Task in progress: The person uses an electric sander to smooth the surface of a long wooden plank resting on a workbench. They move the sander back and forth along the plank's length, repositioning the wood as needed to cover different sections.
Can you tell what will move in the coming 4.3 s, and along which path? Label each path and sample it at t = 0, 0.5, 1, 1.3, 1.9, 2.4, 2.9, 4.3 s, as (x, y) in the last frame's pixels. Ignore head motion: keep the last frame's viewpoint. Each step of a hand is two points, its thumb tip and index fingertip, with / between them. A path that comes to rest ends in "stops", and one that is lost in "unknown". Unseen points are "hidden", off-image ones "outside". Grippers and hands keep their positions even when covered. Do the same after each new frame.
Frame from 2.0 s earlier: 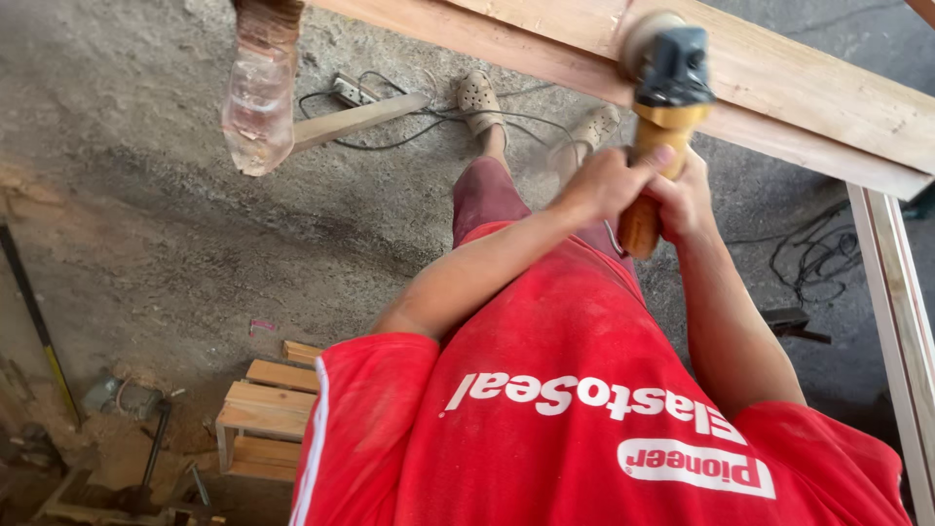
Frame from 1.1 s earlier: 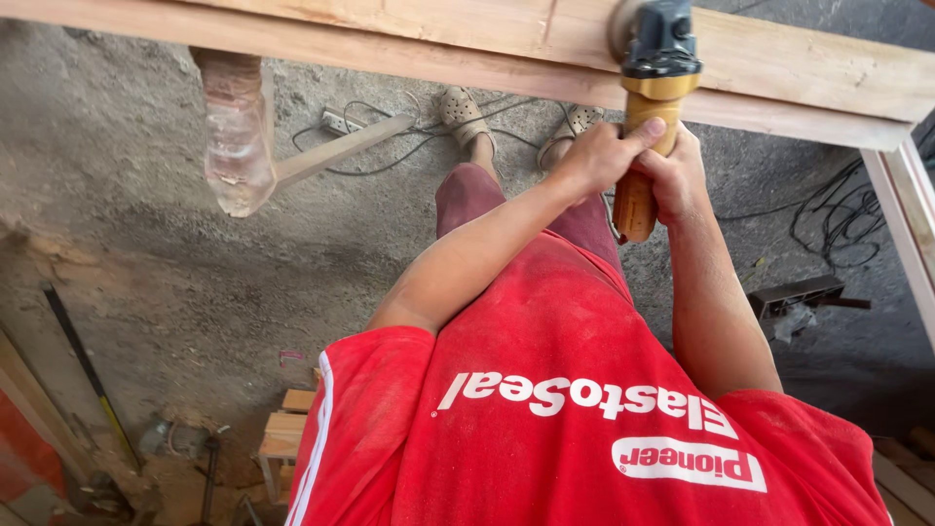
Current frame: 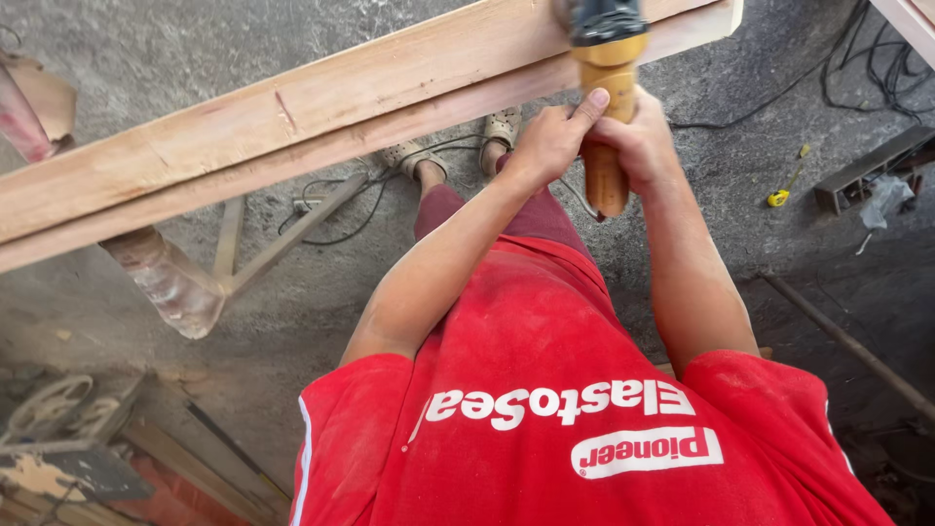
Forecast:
yellow and black corded electric sander: (608, 85) (580, 86) (293, 238) (187, 349) (211, 367) (95, 452) (21, 389) (120, 275)
left hand: (596, 97)/(582, 124) (408, 146)/(373, 111) (393, 335)/(370, 316) (276, 412)/(263, 413) (215, 466)/(208, 451) (59, 494)/(19, 486) (72, 453)/(46, 454) outside
right hand: (586, 115)/(590, 90) (573, 136)/(572, 110) (323, 247)/(324, 226) (216, 361)/(220, 332) (213, 387)/(214, 351) (96, 474)/(97, 429) (33, 409)/(43, 374) (91, 286)/(125, 258)

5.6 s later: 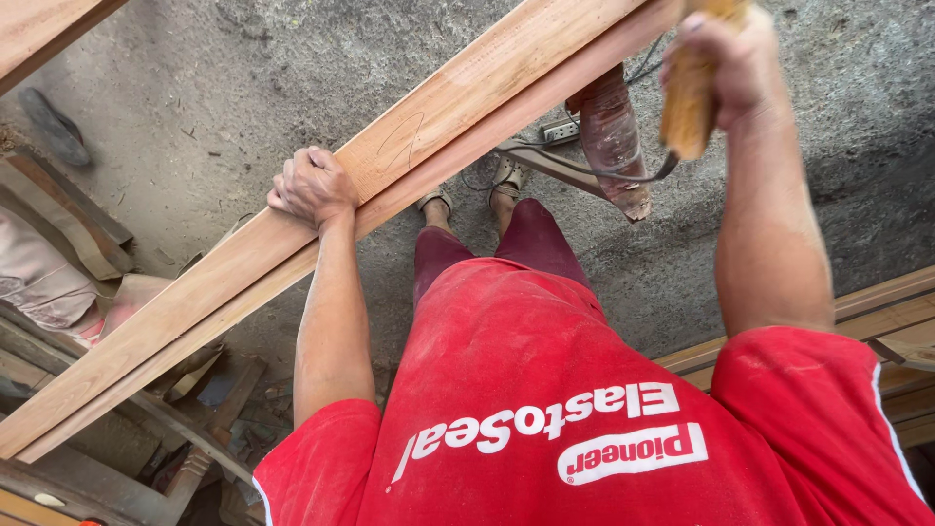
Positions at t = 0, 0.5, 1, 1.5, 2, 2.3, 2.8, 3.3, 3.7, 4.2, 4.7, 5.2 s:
yellow and black corded electric sander: (711, 18) (573, 115) (741, 53) (737, 16) (782, 24) (683, 27) outside outside (719, 36) (451, 216) (420, 222) (369, 236)
left hand: (313, 149)/(319, 159) (312, 147)/(317, 156) (312, 151)/(317, 160) (312, 151)/(319, 162) (311, 152)/(317, 163) (311, 153)/(317, 163) (311, 151)/(315, 161) (313, 156)/(317, 167) (313, 155)/(313, 158) (300, 162)/(302, 152) (221, 226)/(232, 235) (223, 225)/(232, 237)
right hand: (686, 26)/(692, 5) (559, 156)/(566, 124) (716, 48)/(713, 33) (712, 38)/(711, 18) (766, 7)/outside (668, 61)/(668, 36) (778, 8)/outside (795, 19)/(796, 1) (704, 64)/(703, 38) (439, 246)/(443, 221) (412, 253)/(420, 229) (368, 264)/(377, 239)

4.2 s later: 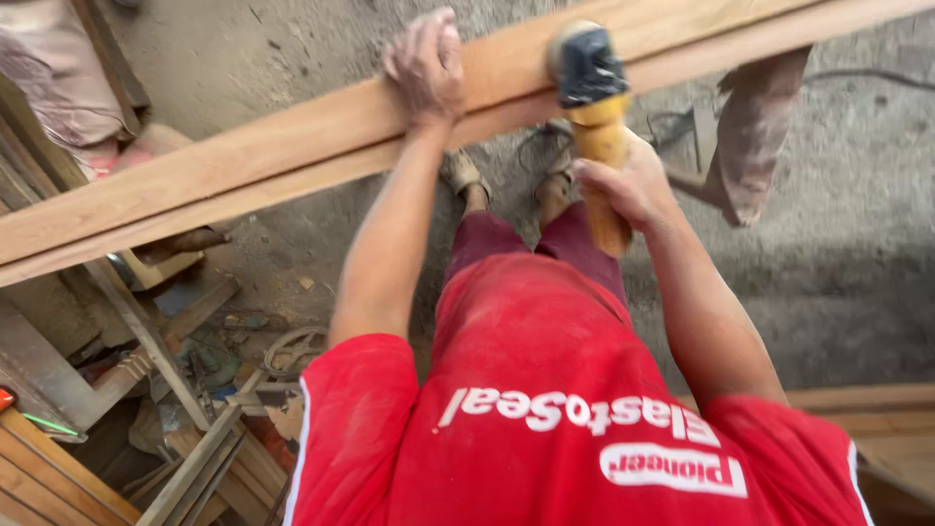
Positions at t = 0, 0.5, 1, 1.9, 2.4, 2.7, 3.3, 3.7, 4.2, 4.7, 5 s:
yellow and black corded electric sander: (599, 131) (562, 128) (494, 128) (481, 128) (674, 103) (511, 147) (620, 112) (573, 140) (571, 139) (637, 130) (685, 125)
left hand: (438, 25)/(438, 19) (311, 74)/(312, 94) (315, 73)/(314, 95) (318, 65)/(315, 80) (308, 75)/(314, 95) (315, 75)/(317, 94) (311, 72)/(312, 90) (308, 76)/(307, 94) (307, 72)/(306, 90) (360, 80)/(322, 45) (380, 43)/(360, 47)
right hand: (574, 161)/(581, 138) (540, 159)/(550, 141) (483, 158)/(496, 138) (477, 158)/(482, 141) (644, 113)/(652, 107) (504, 176)/(512, 161) (592, 143)/(602, 129) (555, 171)/(565, 146) (551, 174)/(563, 149) (611, 155)/(617, 141) (651, 153)/(665, 124)

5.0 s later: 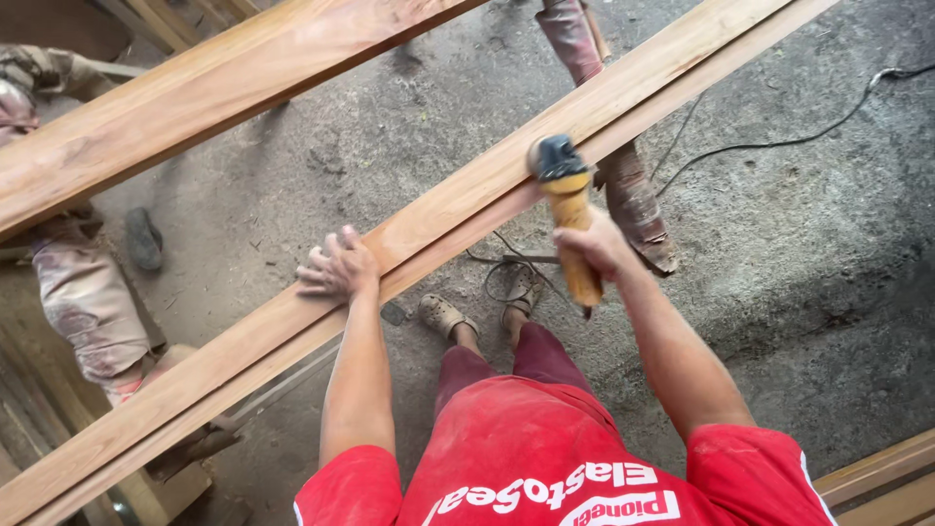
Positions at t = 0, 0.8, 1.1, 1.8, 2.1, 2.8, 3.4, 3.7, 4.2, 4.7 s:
yellow and black corded electric sander: (570, 212) (653, 152) (590, 177) (678, 84) (573, 176) (698, 72) (671, 130) (677, 117) (494, 237) (322, 356)
left hand: (347, 230)/(334, 238) (346, 229)/(345, 244) (346, 227)/(348, 242) (344, 233)/(343, 247) (343, 240)/(341, 252) (340, 240)/(336, 254) (341, 239)/(341, 253) (342, 238)/(343, 252) (354, 235)/(355, 237) (199, 344)/(179, 343)
right hand: (555, 236)/(559, 217) (639, 178)/(637, 169) (584, 202)/(585, 188) (654, 106)/(655, 105) (565, 198)/(562, 182) (679, 95)/(675, 95) (665, 156)/(661, 145) (669, 134)/(666, 128) (488, 261)/(490, 248) (318, 378)/(327, 356)

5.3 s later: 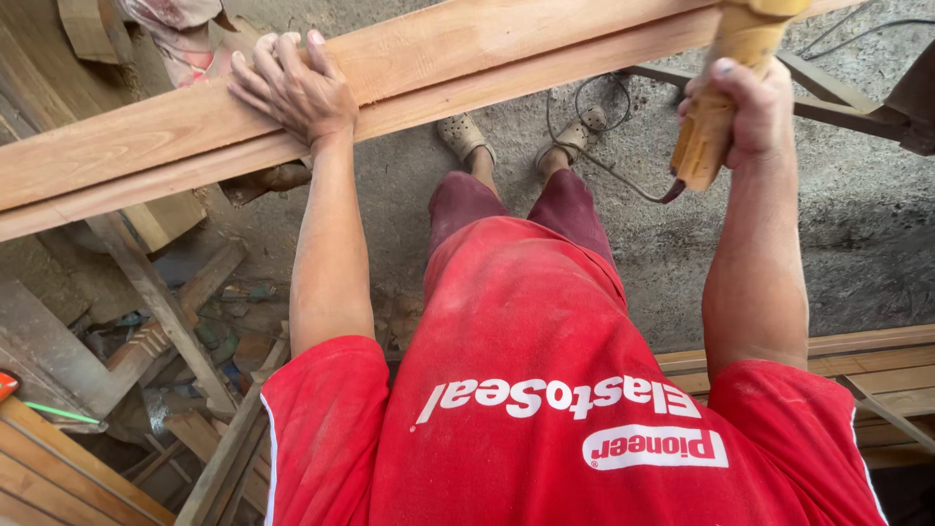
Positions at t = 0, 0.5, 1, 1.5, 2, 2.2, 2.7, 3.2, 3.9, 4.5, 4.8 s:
yellow and black corded electric sander: (745, 41) (588, 105) (780, 80) (547, 129) (808, 79) (786, 66) (620, 67) (884, 28) (814, 66) (738, 41) (750, 28)
left hand: (316, 35)/(302, 43) (316, 36)/(305, 44) (313, 35)/(302, 46) (314, 35)/(301, 45) (313, 33)/(303, 48) (313, 33)/(301, 46) (315, 37)/(304, 46) (307, 36)/(278, 23) (460, 63)/outside (469, 81)/outside (469, 79)/outside
right hand: (708, 72)/(709, 58) (572, 139)/(580, 117) (759, 88)/(753, 75) (540, 158)/(550, 133) (790, 87)/(782, 70) (768, 73)/(763, 55) (598, 94)/(604, 72) (873, 25)/(867, 10) (796, 101)/(790, 80) (721, 77)/(720, 52) (729, 65)/(730, 41)

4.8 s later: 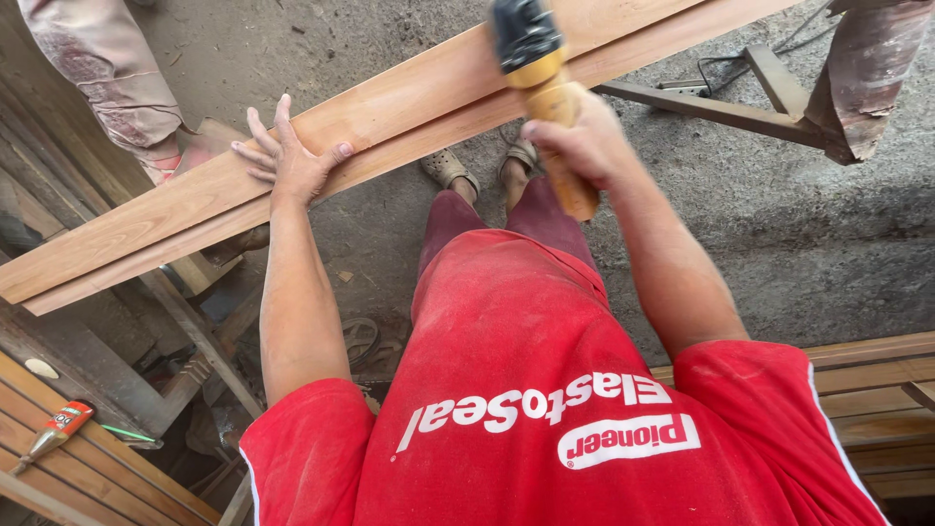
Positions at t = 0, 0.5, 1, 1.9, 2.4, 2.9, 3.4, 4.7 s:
yellow and black corded electric sander: (546, 95) (693, 51) (365, 195) (379, 184) (388, 189) (376, 169) (324, 186) (315, 224)
left hand: (358, 153)/(283, 99) (356, 147)/(283, 96) (260, 186)/(197, 147) (179, 173)/(145, 144) (183, 164)/(161, 139) (186, 162)/(175, 140) (163, 168)/(180, 163) (173, 154)/(179, 151)
right hand: (529, 130)/(541, 104) (668, 70)/(670, 54) (361, 219)/(370, 206) (362, 208)/(375, 193) (375, 206)/(384, 192) (367, 199)/(378, 185) (313, 213)/(330, 191) (301, 253)/(324, 231)

